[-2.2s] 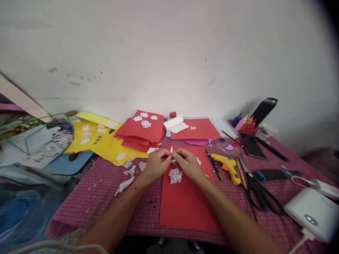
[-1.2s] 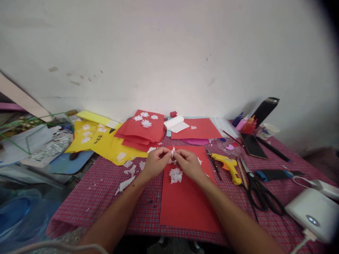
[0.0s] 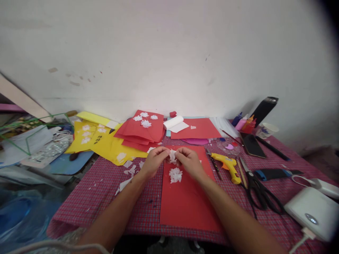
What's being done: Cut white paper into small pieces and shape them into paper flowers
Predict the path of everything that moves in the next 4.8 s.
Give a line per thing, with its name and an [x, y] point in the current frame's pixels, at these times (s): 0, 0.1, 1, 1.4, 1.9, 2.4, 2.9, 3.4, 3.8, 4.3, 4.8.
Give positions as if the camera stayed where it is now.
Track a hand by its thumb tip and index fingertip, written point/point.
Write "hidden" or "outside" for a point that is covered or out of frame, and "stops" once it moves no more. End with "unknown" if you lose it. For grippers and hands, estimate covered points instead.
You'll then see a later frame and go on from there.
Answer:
small white paper square: [173, 153] [173, 152] [173, 151] [175, 151] [178, 151] [182, 145] [177, 150] stops
right hand: [176, 152]/[178, 158] [175, 153]/[177, 159] [175, 153]/[177, 158] [177, 151]/[179, 158] [180, 151]/[183, 156] [185, 145]/[188, 151] [179, 149]/[181, 156] [175, 156]/[175, 158] stops

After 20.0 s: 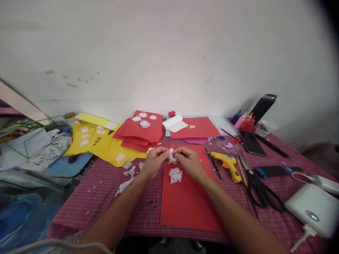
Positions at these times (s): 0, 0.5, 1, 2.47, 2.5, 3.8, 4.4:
small white paper scrap: hidden hidden [159, 152] [142, 187] stops
left hand: [170, 152]/[171, 155] [171, 152]/[172, 155] [155, 143]/[154, 139] [167, 155]/[167, 155] stops

